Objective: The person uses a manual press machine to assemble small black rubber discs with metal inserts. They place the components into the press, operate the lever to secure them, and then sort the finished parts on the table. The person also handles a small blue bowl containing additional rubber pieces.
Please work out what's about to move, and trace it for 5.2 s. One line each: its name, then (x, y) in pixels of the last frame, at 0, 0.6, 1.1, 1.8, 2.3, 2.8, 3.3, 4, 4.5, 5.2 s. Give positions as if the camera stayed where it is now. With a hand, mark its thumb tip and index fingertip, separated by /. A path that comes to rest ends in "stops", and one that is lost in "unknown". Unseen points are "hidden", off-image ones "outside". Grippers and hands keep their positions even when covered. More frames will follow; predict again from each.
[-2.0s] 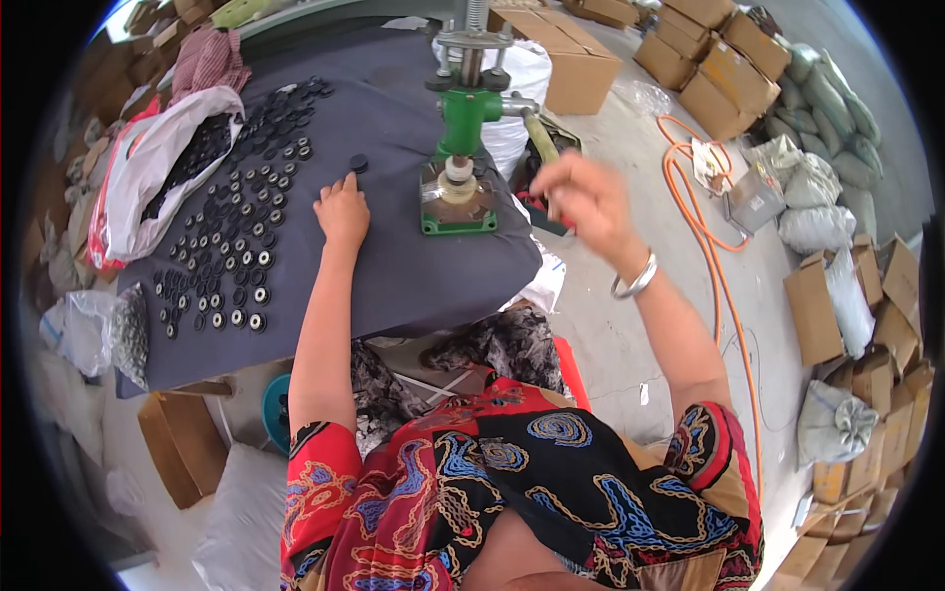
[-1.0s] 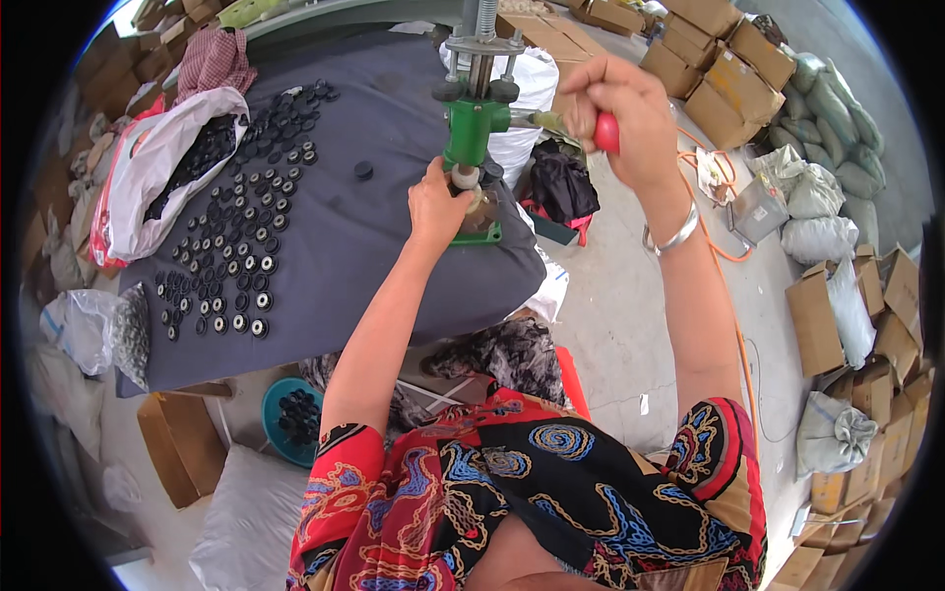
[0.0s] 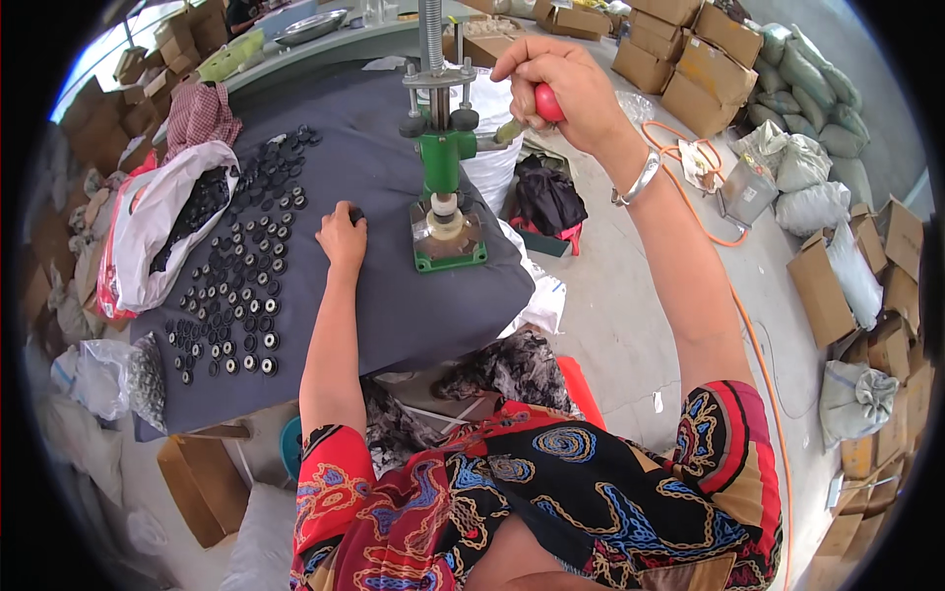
press lever with red knob: (520, 124) (519, 115) (521, 184) (523, 138) (527, 78) (515, 78) stops
black rubber disc assembly: (356, 214) (436, 218) (435, 220) hidden hidden hidden hidden hidden hidden hidden
left hand: (361, 221)/(349, 207) (443, 228)/(421, 191) (450, 225)/(420, 185) (345, 286)/(331, 266) (289, 342)/(277, 326) (203, 384)/(197, 378) (204, 382)/(200, 375) (225, 408)/(220, 401) (217, 377)/(209, 368) (223, 376)/(215, 369)
right hand: (525, 73)/(498, 79) (523, 54)/(500, 59) (531, 242)/(512, 237) (549, 102)/(523, 107) outside/(513, 0) (353, 91)/(356, 82) (289, 311)/(289, 303) (314, 304)/(319, 304) (298, 213)/(299, 194) (306, 248)/(311, 222)

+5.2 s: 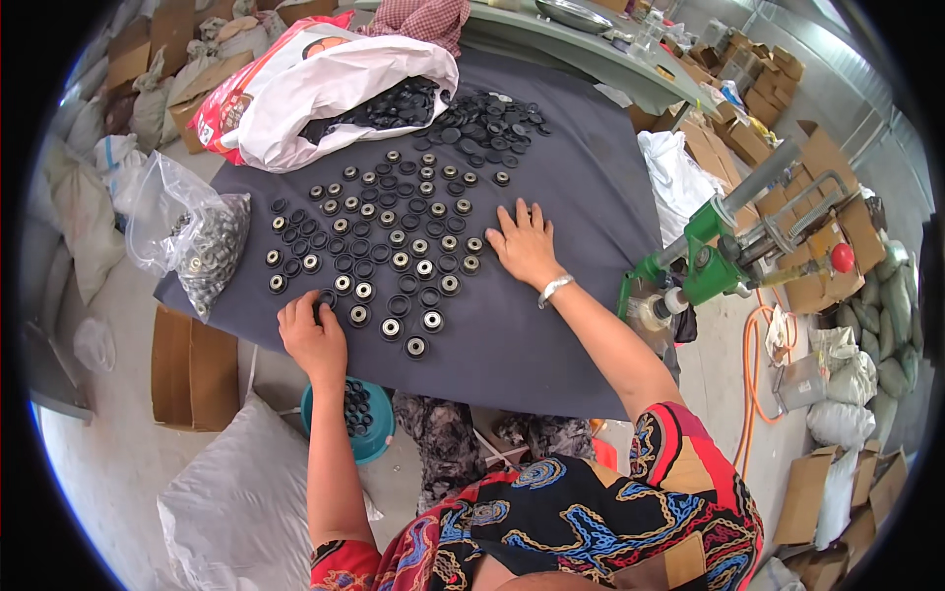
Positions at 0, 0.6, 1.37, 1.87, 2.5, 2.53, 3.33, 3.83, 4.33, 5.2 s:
black rubber cap: hidden hidden hidden hidden (543, 163) (544, 169) (546, 213) (533, 213) stops
left hand: (321, 308)/(316, 295) (321, 311)/(317, 300) (322, 311)/(318, 298) (321, 312)/(319, 300) (321, 312)/(318, 301) (321, 312)/(318, 301) (319, 305)/(318, 295) (319, 306)/(318, 295) (317, 300)/(315, 289) (354, 409)/(327, 402)
right hand: (490, 234)/(503, 209) (453, 161)/(457, 150) (542, 163)/(540, 156) (524, 156)/(512, 140) (534, 172)/(546, 161) (538, 177)/(550, 169) (541, 224)/(542, 209) (529, 226)/(531, 209) (540, 244)/(541, 225) (574, 317)/(570, 307)

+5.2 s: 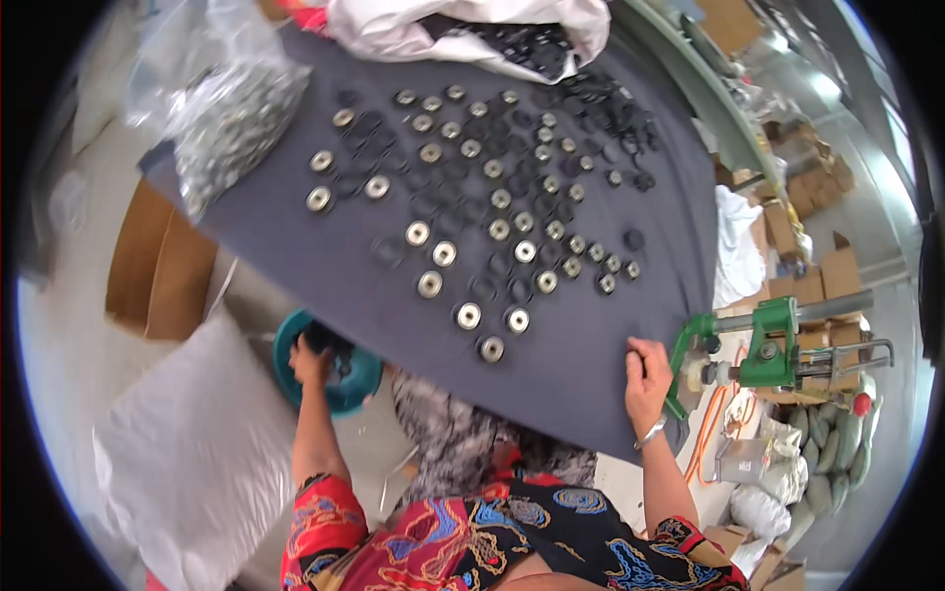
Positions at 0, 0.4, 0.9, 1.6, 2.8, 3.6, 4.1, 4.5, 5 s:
handful of black rubber caps: hidden hidden hidden (366, 372) (479, 407) (483, 423) (516, 422) (522, 435) (505, 445)
black rubber cap: hidden hidden hidden hidden hidden (625, 259) (654, 283) stops
left hand: (330, 350)/(302, 333) (343, 344)/(322, 346) (372, 345)/(363, 342) (356, 349)/(364, 342) (474, 382)/(480, 380) (482, 401)/(491, 400) (525, 397)/(532, 400) (540, 405)/(542, 414) (520, 412)/(530, 411)
right hand: (633, 354)/(632, 343) (633, 356)/(634, 344) (633, 356)/(634, 346) (637, 354)/(637, 345) (509, 431)/(526, 396) (622, 268)/(626, 253) (557, 404)/(554, 360) (546, 429)/(543, 404) (596, 362)/(609, 344)

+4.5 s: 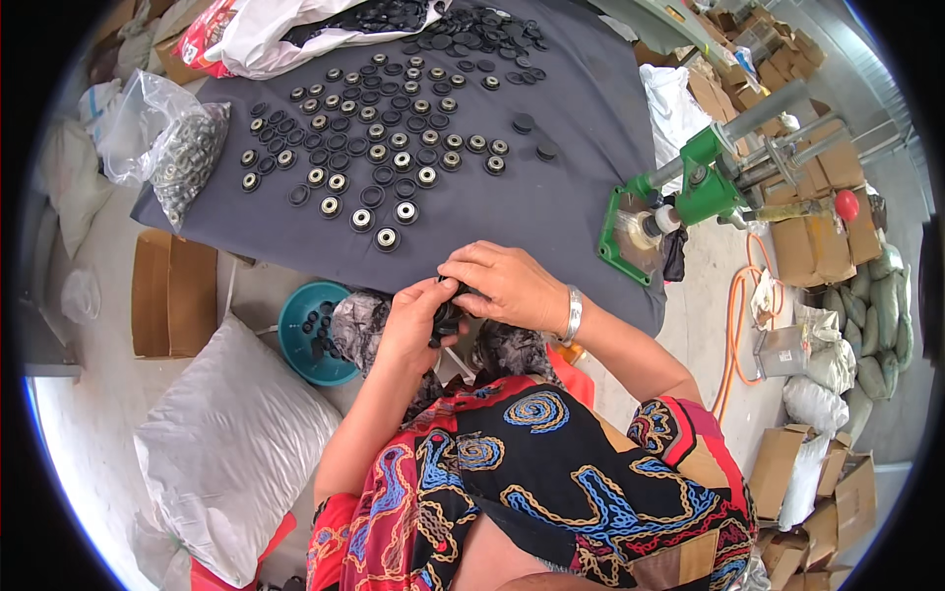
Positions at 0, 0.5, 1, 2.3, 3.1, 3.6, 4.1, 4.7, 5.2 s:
handful of black rubber caps: (446, 313) (432, 325) (427, 332) (457, 308) (422, 319) (423, 310) (441, 311) (414, 319) (409, 317)
black rubber cap: hidden (516, 226) (502, 163) (522, 189) stops
left hand: (452, 281)/(461, 290) (433, 289)/(449, 290) (427, 295)/(443, 295) (430, 266)/(458, 279) (404, 277)/(432, 291) (389, 265)/(432, 275) (407, 273)/(437, 265) (400, 273)/(427, 271) (377, 269)/(421, 269)
right hand: (462, 301)/(448, 275) (514, 237)/(517, 216) (500, 175)/(502, 153) (447, 324)/(439, 289) (502, 156)/(503, 139) (500, 170)/(507, 149) (435, 320)/(426, 300) (483, 151)/(482, 130) (486, 139)/(492, 124)

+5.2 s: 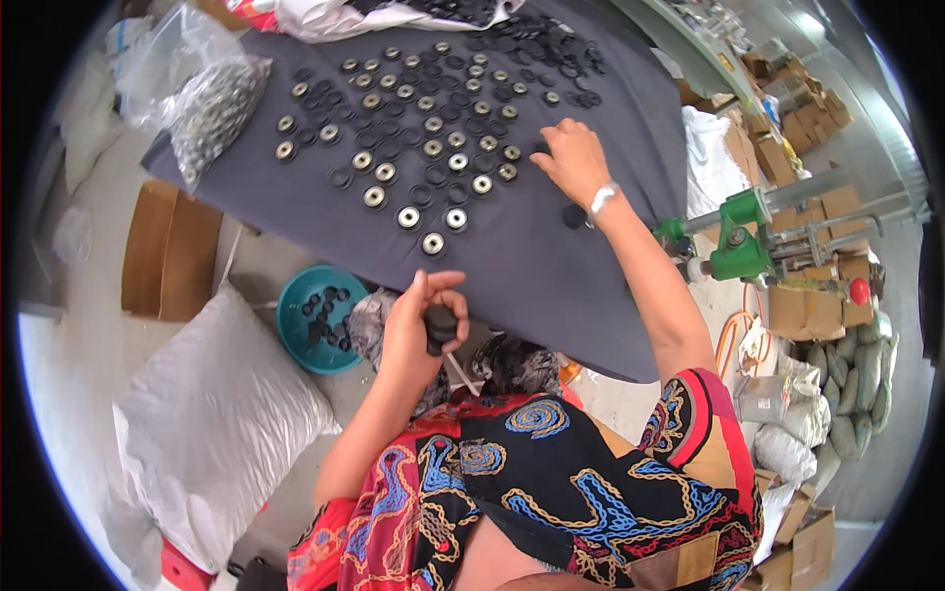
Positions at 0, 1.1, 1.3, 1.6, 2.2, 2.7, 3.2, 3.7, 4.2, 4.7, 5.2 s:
handful of black rubber caps: (440, 327) (447, 334) (442, 333) (442, 333) (447, 341) (423, 345) (415, 345) hidden hidden hidden hidden
black rubber cap: hidden (514, 174) (511, 170) (510, 170) (532, 210) (532, 210) (532, 210) (532, 210) hidden hidden hidden
black rubber cap: hidden hidden hidden hidden hidden (448, 242) (430, 242) (463, 269) stops
black rubber cap: hidden hidden hidden hidden hidden hidden hidden (432, 349) (461, 218) (464, 221) (486, 242)
left hand: (415, 272)/(459, 279) (428, 270)/(468, 278) (427, 272)/(464, 280) (425, 274)/(461, 282) (412, 276)/(462, 273) (388, 275)/(436, 276) (378, 278)/(427, 278) (383, 279)/(446, 274) (327, 265)/(376, 253) (355, 280)/(388, 271) (342, 171)/(345, 169)
right hand: (539, 155)/(548, 141) (510, 195)/(512, 166) (510, 183)/(507, 158) (506, 185)/(507, 165) (458, 353)/(440, 321) (447, 258)/(447, 228) (435, 258)/(430, 233) (444, 367)/(422, 338) (469, 233)/(460, 204) (468, 236)/(461, 209) (484, 191)/(480, 174)

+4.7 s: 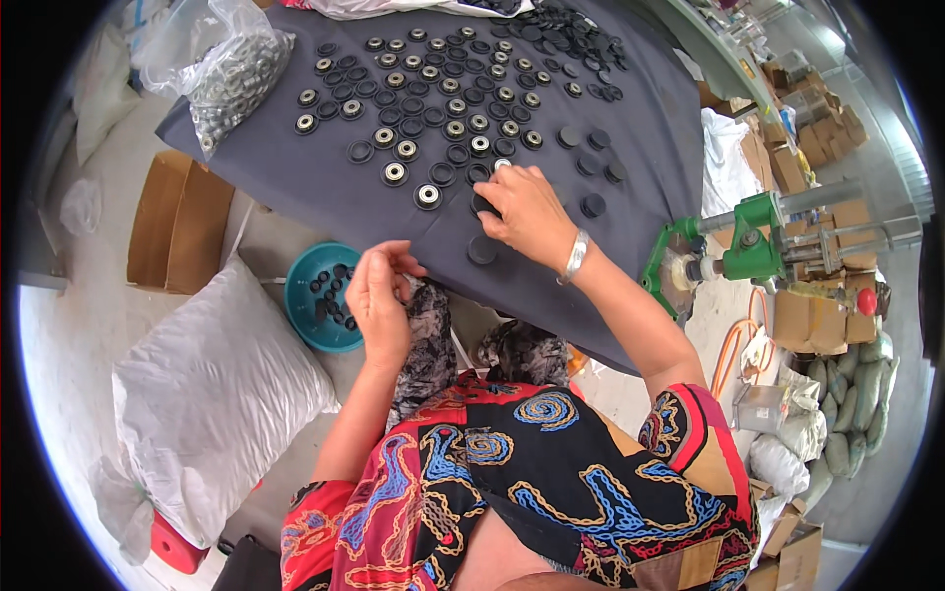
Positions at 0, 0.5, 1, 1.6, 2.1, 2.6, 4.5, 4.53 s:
black rubber cap: (592, 205) (592, 205) (592, 205) (564, 206) (542, 188) (510, 177) stops
black rubber cap: (484, 202) (505, 224) stops
left hand: (372, 252)/(405, 246) (365, 144)/(368, 143) (371, 152)/(372, 147) (372, 154)/(373, 150) stops
right hand: (487, 217)/(481, 190) (506, 174)/(503, 157) (474, 189)/(482, 173) (556, 220)/(563, 200) (540, 207)/(539, 180) (512, 188)/(506, 167) (480, 115)/(477, 86) (488, 118)/(482, 93)

